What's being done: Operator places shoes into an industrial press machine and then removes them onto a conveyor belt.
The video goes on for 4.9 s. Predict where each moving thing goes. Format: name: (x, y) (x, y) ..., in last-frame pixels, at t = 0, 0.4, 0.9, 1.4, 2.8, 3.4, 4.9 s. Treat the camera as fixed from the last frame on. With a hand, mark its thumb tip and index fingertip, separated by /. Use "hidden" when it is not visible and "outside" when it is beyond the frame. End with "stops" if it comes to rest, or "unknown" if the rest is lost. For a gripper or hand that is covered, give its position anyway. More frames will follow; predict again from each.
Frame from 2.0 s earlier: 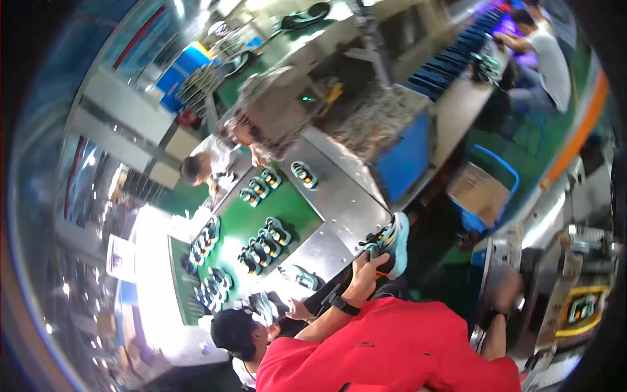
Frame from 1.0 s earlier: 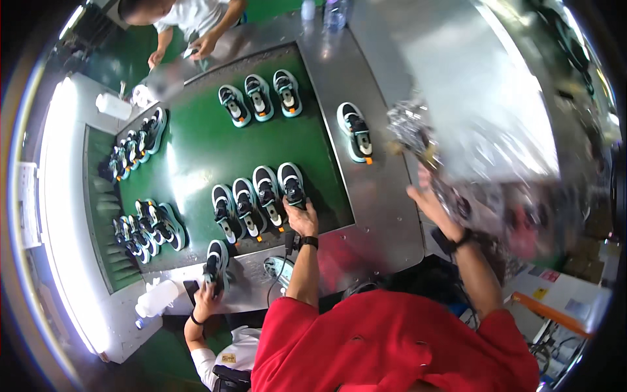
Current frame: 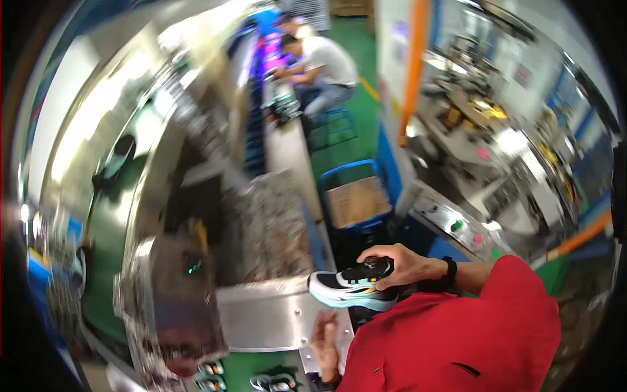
black and mint sneaker: (353, 286) (478, 207) (551, 216) (541, 191) (514, 174) hidden hidden
black and mint sneaker: hidden hidden (528, 186) (515, 179) (362, 326) (227, 352) hidden
black and mint sneaker: hidden hidden hidden hidden hidden (98, 223) (351, 185)
left hand: (329, 328)/(320, 320) (463, 221)/(457, 213) (526, 196)/(516, 186) (510, 181)/(507, 179) (364, 331)/(355, 331) (229, 352)/(226, 358) (374, 224)/(323, 200)
right hand: (380, 291)/(363, 266) (475, 235)/(478, 210) (548, 227)/(555, 223) (544, 191)/(548, 192) (431, 192)/(430, 189) (101, 231)/(80, 226) (356, 220)/(368, 143)

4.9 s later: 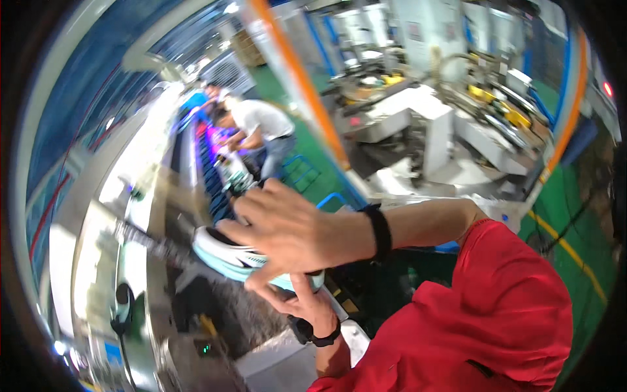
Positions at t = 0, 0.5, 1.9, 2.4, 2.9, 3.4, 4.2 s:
black and mint sneaker: (245, 260) (494, 133) (458, 123) (458, 123) hidden hidden hidden
black and mint sneaker: hidden (494, 109) (401, 214) (389, 332) outside outside hidden
black and mint sneaker: hidden hidden hidden hidden hidden (128, 355) (207, 344)
left hand: (297, 276)/(252, 273) (470, 147)/(455, 143) (398, 254)/(389, 255) (395, 340)/(390, 340) outside outside (270, 352)/(282, 319)
right hand: (266, 284)/(231, 224) (495, 152)/(494, 138) (448, 151)/(446, 147) (427, 210)/(422, 209) (196, 243)/(189, 238) (132, 364)/(119, 355) (239, 301)/(197, 304)

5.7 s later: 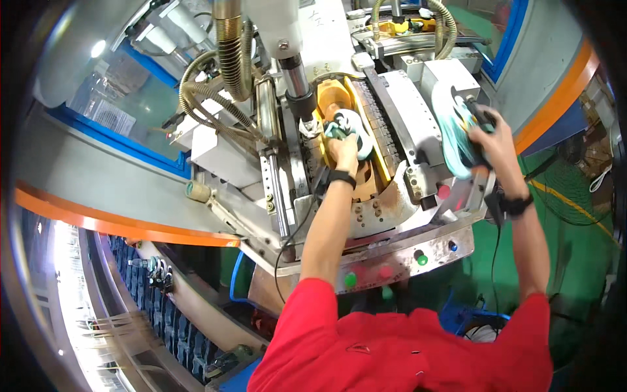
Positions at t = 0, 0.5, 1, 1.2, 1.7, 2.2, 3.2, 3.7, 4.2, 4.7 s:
black and mint sneaker: (458, 129) (325, 137) (309, 193) (309, 193) (309, 193) hidden hidden hidden hidden hidden
black and mint sneaker: (351, 133) (274, 312) (307, 353) (321, 367) outside outside hidden hidden hidden hidden
black and mint sneaker: hidden hidden hidden hidden hidden hidden hidden (233, 386) (407, 206) (448, 124)
black and mint sneaker: hidden hidden hidden hidden hidden hidden hidden hidden (363, 138) (338, 116)
left hand: (350, 140)/(339, 139) (279, 340)/(269, 325) (317, 369)/(312, 364) (331, 377)/(327, 372) outside outside outside outside/(234, 379) (360, 198)/(344, 186) (347, 129)/(334, 130)
right hand: (472, 137)/(477, 117) (329, 129)/(338, 115) (322, 267)/(317, 265) (325, 259)/(321, 259) (196, 363)/(190, 365) unknown

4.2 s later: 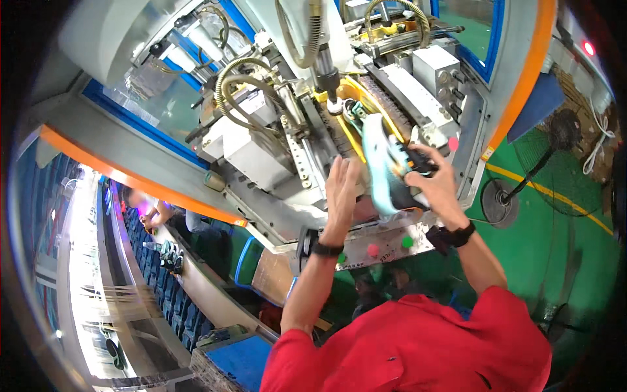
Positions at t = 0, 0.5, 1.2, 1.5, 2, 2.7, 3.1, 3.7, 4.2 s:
black and mint sneaker: (394, 167) (434, 101) (336, 120) (330, 126) (330, 126) hidden hidden hidden hidden
black and mint sneaker: (357, 114) (342, 107) (247, 270) (264, 311) (319, 386) outside outside hidden hidden
left hand: (353, 163)/(343, 160) (351, 119)/(340, 120) (259, 299)/(257, 292) (283, 330)/(281, 326) (332, 380)/(332, 377) outside outside outside outside
right hand: (408, 176)/(412, 149) (443, 97)/(447, 82) (330, 116)/(338, 103) (328, 216)/(322, 213) (319, 237)/(315, 233) (129, 374)/(119, 374) (131, 378)/(122, 375) outside/(127, 391) outside

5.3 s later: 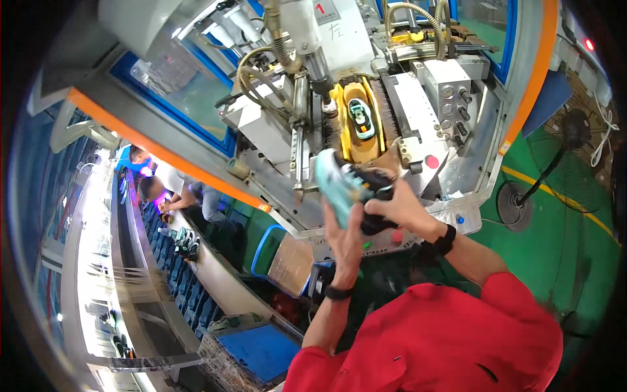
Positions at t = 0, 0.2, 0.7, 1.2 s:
black and mint sneaker: (361, 119) (361, 119) (365, 118) (284, 232)
black and mint sneaker: (353, 191) (409, 150) (425, 98) (360, 117)
left hand: (355, 207)/(332, 190) (372, 149)/(357, 147) (364, 120)/(359, 122) (283, 264)/(281, 253)
right hand: (371, 203)/(371, 174) (417, 157)/(422, 138) (429, 94)/(438, 85) (358, 113)/(365, 104)

